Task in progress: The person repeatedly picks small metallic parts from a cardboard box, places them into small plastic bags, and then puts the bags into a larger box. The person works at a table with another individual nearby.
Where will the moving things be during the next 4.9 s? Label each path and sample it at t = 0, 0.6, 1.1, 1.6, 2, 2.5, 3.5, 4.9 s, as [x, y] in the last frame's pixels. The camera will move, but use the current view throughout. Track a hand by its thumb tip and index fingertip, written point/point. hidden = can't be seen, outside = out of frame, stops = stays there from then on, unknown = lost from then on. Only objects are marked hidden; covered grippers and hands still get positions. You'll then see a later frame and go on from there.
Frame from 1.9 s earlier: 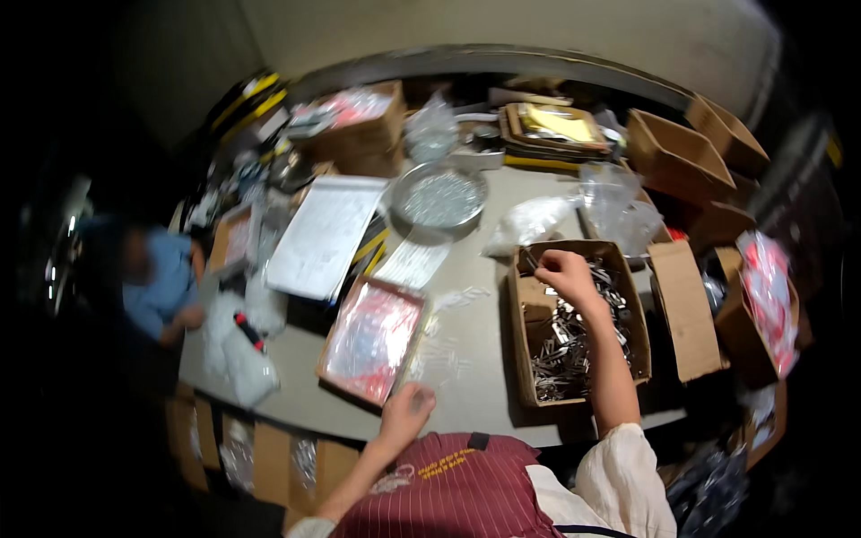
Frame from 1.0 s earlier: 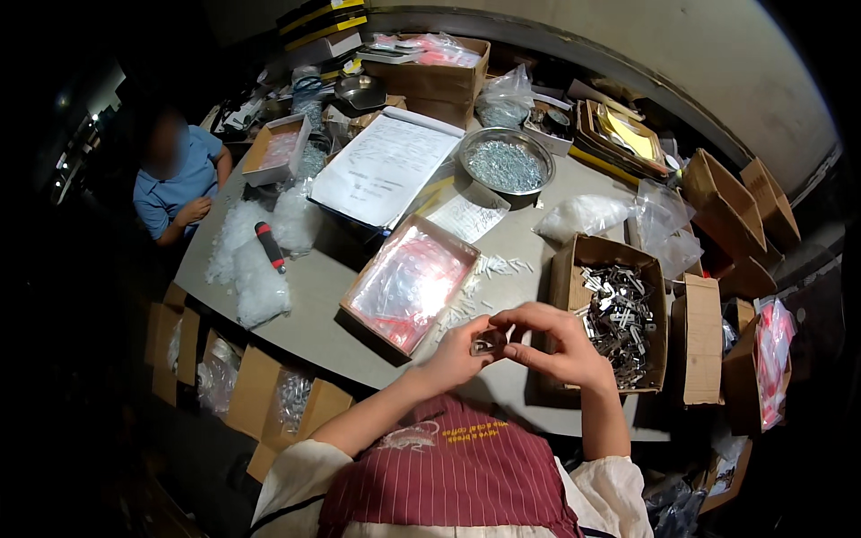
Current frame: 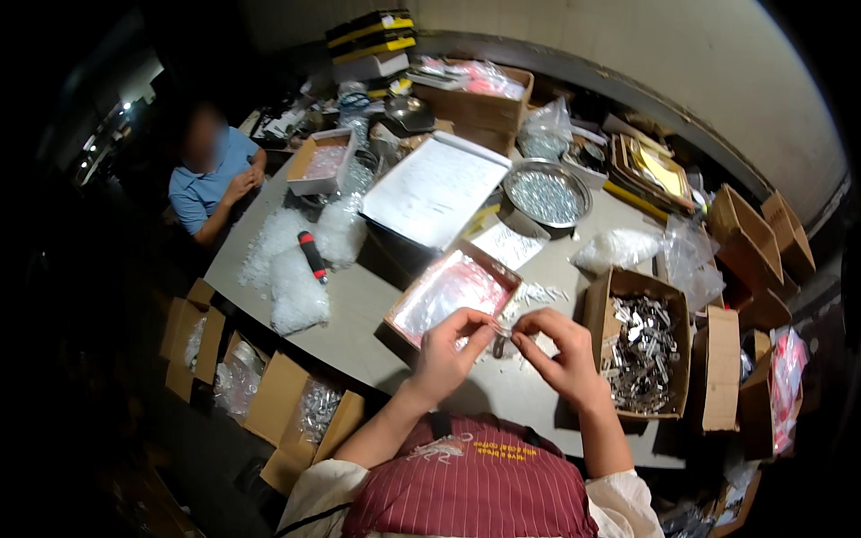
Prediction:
small clear zip bag: [500, 339] [476, 370] [406, 383] [300, 401] [315, 403] hidden hidden hidden
flat metal clip: [499, 347] [446, 374] [407, 393] hidden hidden hidden hidden hidden
left hand: [490, 332]/[492, 325] [472, 363]/[468, 357] [384, 367]/[389, 368] [288, 388]/[290, 388] [302, 397]/[306, 397] [356, 411]/[355, 407] [333, 393]/[322, 380] [349, 329]/[329, 295]
right hand: [521, 339]/[525, 331] [483, 369]/[485, 359] [431, 386]/[438, 378] [472, 331]/[479, 292] [460, 318]/[474, 296] [464, 320]/[476, 303] [471, 315]/[469, 291] [464, 336]/[481, 276]

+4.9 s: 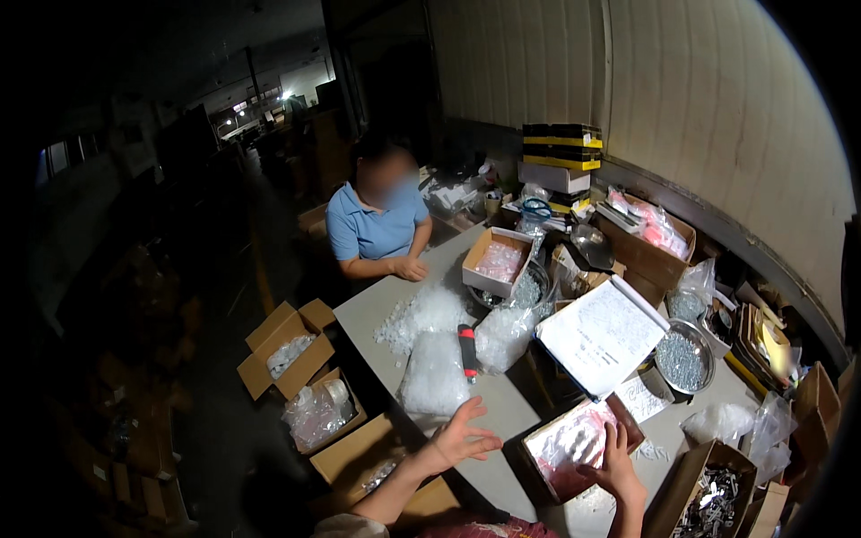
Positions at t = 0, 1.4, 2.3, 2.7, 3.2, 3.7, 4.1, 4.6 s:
small clear zip bag: hidden [590, 440] [606, 501] [616, 514] [602, 519] [611, 509] [600, 516] [573, 520]
left hand: [494, 442]/[479, 400] [293, 432]/[288, 430] [588, 507]/[599, 481] [610, 516]/[619, 503] [605, 507]/[597, 503] [609, 517]/[603, 507] [598, 524]/[616, 500] [579, 527]/[584, 510]
right hand: [576, 472]/[611, 424] [589, 452]/[598, 434] [613, 511]/[621, 495] [622, 526]/[622, 515] [612, 522]/[608, 523] [631, 528]/[638, 510] outside/[606, 521] [627, 515]/[638, 501]

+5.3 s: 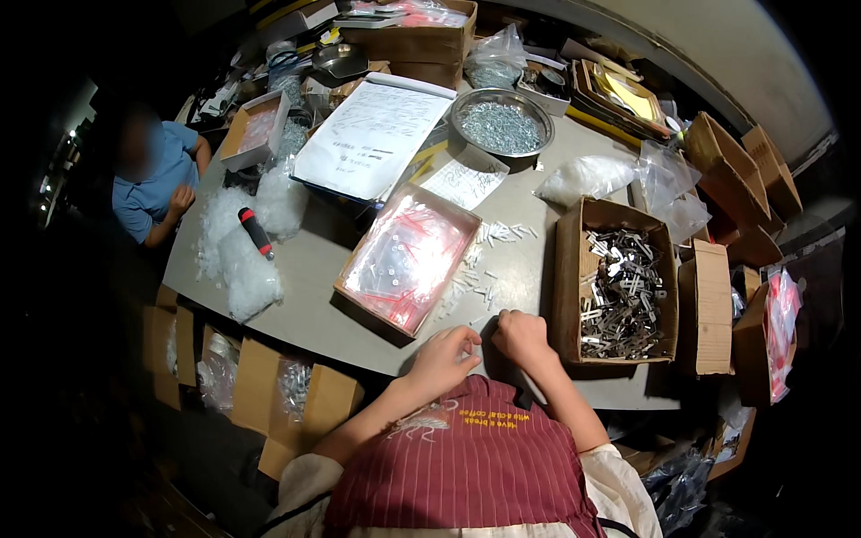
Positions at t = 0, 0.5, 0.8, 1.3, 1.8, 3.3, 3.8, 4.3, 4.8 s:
small clear zip bag: [468, 351] [463, 344] [458, 341] [460, 349] [478, 344] [471, 343] [476, 335] [496, 328] [460, 327]
flat metal clip: hidden hidden hidden hidden hidden [594, 240] [568, 260] [508, 325] [489, 323]
left hand: [475, 360]/[473, 343] [479, 351]/[475, 331] [473, 346]/[471, 329] [465, 328]/[472, 311] [476, 343]/[487, 319] [485, 348]/[476, 335] [494, 338]/[481, 322] [503, 337]/[501, 320] [480, 330]/[473, 312]
right hand: [498, 333]/[509, 326] [497, 327]/[498, 313] [489, 303]/[506, 300] [506, 301]/[511, 296] [493, 374]/[470, 347] [599, 248]/[604, 246] [581, 272]/[577, 270] [521, 309]/[515, 312] [505, 329]/[503, 332]

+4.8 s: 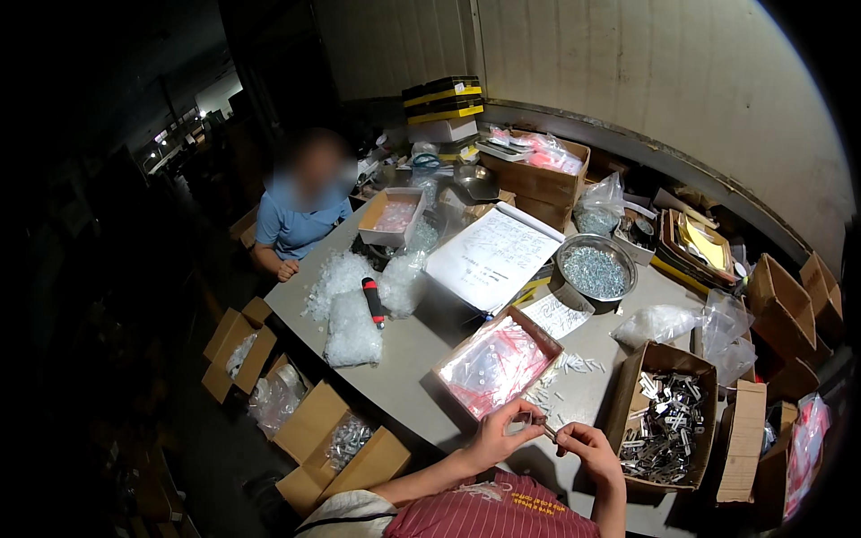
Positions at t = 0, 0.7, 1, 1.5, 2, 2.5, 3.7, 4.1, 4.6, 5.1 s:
small clear zip bag: [526, 426] [532, 453] [551, 447] [544, 430] [540, 443] [517, 434] hidden hidden hidden hidden
small clear zip bag: hidden hidden hidden hidden hidden hidden [499, 362] [505, 365] [475, 396] [474, 457]
flat metal clip: [549, 430] [532, 453] [537, 449] [546, 441] [540, 452] [514, 444] hidden hidden hidden hidden
left hand: [541, 431]/[539, 417] [538, 453]/[541, 439] [550, 461]/[552, 450] [540, 416]/[541, 416] [540, 433]/[539, 427] [502, 418]/[508, 420] [383, 411]/[376, 396] [482, 370]/[474, 331] [463, 388]/[466, 371] [470, 444]/[476, 429]
right hand: [561, 437]/[558, 441] [542, 456]/[544, 449] [553, 459]/[547, 446] [562, 427]/[567, 421] [549, 439]/[554, 431] [538, 440]/[543, 436] [503, 368]/[492, 364] [502, 379]/[501, 358] [496, 403]/[486, 400] [485, 449]/[488, 439]

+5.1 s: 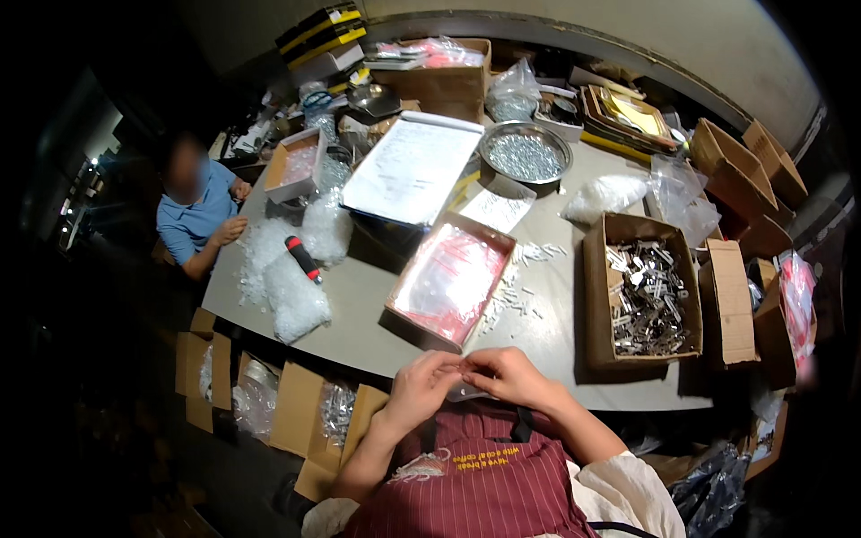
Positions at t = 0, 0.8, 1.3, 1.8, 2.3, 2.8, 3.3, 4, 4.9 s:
small clear zip bag: [464, 385] [475, 371] [497, 365] [517, 354] [514, 339] [513, 339] [517, 341] [539, 324] [534, 311]
flat metal clip: hidden hidden hidden hidden hidden hidden [603, 246] [542, 316] hidden
left hand: [454, 373]/[455, 354] [475, 377]/[468, 373] [496, 376]/[499, 352] [520, 358]/[515, 345] [525, 341]/[518, 330] [525, 342]/[517, 333] [525, 342]/[519, 334] [556, 333]/[551, 317] [527, 298]/[527, 299]
right hand: [472, 372]/[471, 361] [525, 351]/[525, 337] [530, 376]/[512, 360] [570, 347]/[551, 330] [608, 258]/[615, 260] [615, 242]/[620, 250] [601, 249]/[611, 249] [563, 344]/[543, 330] [543, 308]/[543, 286]

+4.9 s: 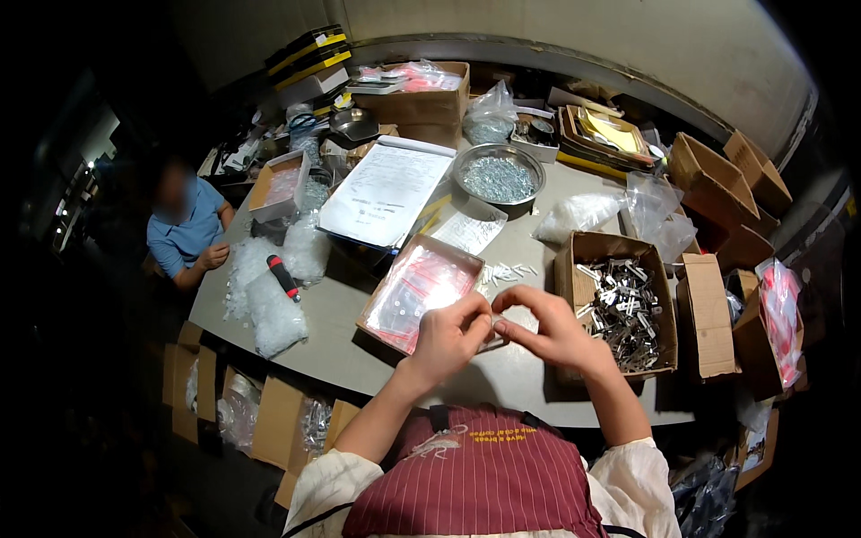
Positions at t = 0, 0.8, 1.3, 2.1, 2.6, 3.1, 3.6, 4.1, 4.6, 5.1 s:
small clear zip bag: [492, 330] [321, 392] hidden hidden hidden hidden hidden hidden hidden hidden
small clear zip bag: hidden hidden [410, 312] [445, 386] [452, 392] [466, 374] [490, 380] [492, 373] [491, 374] [495, 364]
left hand: [486, 318]/[487, 319] [299, 383]/[305, 385] [288, 396]/[280, 388] [435, 360]/[426, 361] [457, 394]/[448, 379] [478, 374]/[468, 364] [498, 382]/[494, 369] [507, 381]/[503, 365] [501, 380]/[500, 370] [507, 368]/[503, 356]
right hand: [500, 327]/[502, 306] [402, 345]/[407, 336] [429, 299]/[419, 292] [452, 393]/[446, 367] [480, 409]/[456, 389] [502, 326]/[499, 315] [508, 339]/[518, 334] [506, 377]/[503, 362] [595, 289]/[603, 282] [587, 284]/[588, 288]

